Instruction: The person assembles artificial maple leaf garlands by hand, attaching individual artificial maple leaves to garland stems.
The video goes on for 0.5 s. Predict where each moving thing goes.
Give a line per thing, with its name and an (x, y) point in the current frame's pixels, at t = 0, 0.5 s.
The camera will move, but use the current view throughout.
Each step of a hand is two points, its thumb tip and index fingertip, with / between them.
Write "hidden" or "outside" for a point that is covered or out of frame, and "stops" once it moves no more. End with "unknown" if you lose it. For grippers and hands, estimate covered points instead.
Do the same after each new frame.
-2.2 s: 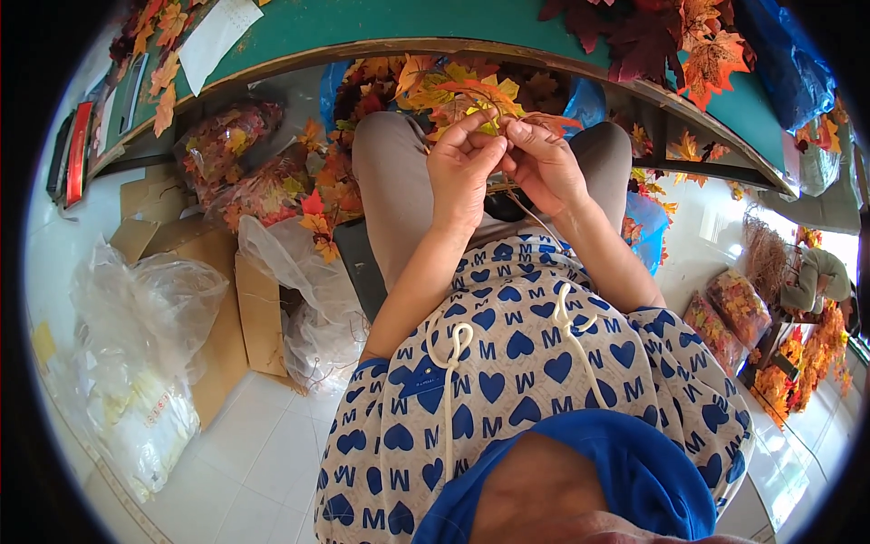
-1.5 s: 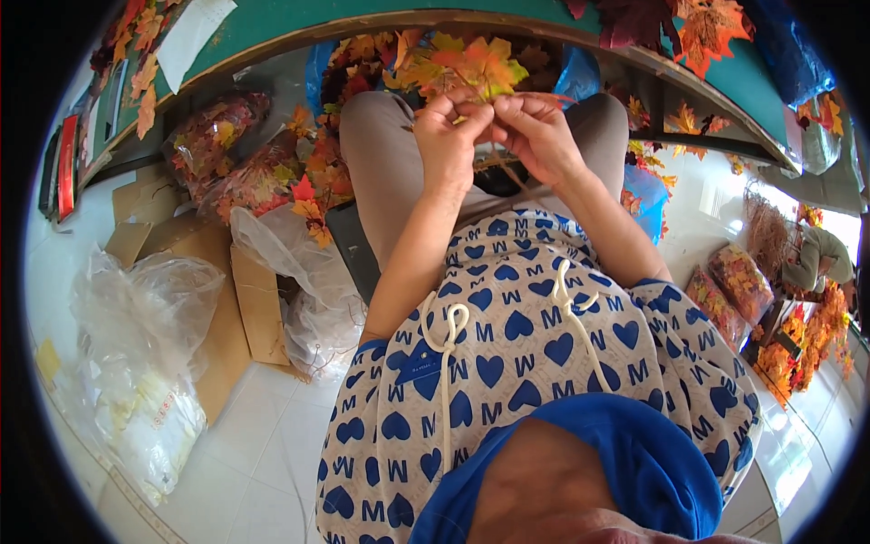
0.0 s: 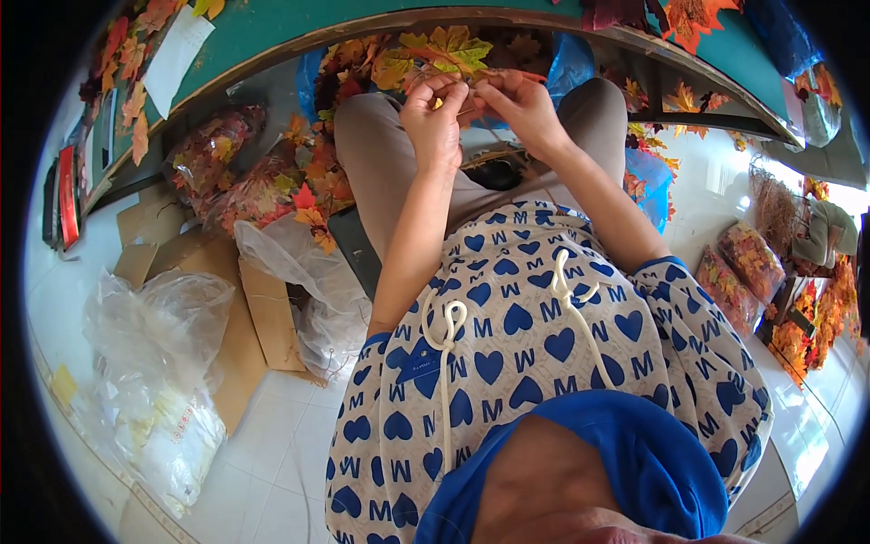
maple leaf garland stem: (442, 65) (465, 63)
left hand: (458, 86)/(454, 82) (471, 87)/(488, 80)
right hand: (484, 90)/(476, 90) (512, 103)/(485, 103)

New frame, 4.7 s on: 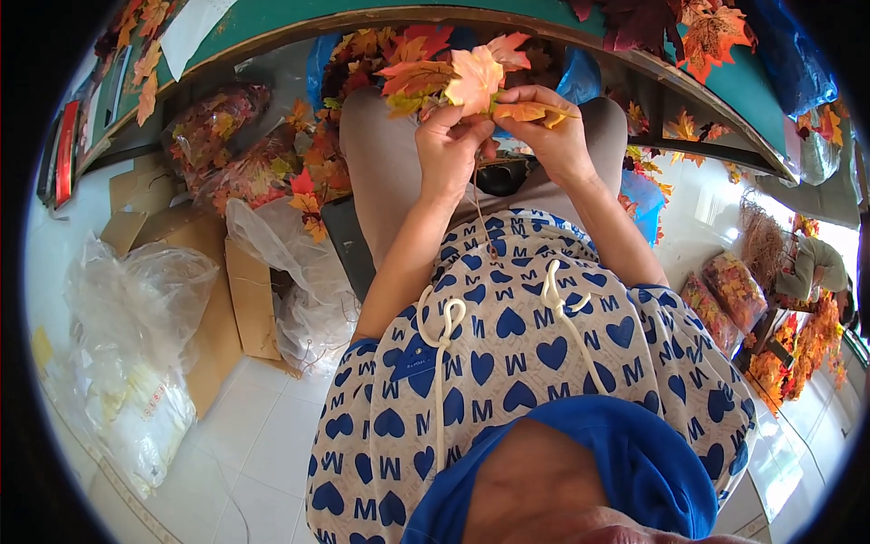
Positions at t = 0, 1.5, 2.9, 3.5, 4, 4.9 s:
maple leaf garland stem: (435, 82) (448, 85) (457, 86) (429, 63) (435, 79) (438, 80)
left hand: (491, 122)/(491, 108) (455, 147)/(453, 121) (468, 140)/(467, 127) (472, 115)/(470, 98) (485, 117)/(470, 93) (487, 116)/(473, 94)
right hand: (502, 116)/(504, 99) (674, 42)/(674, 14) unknown

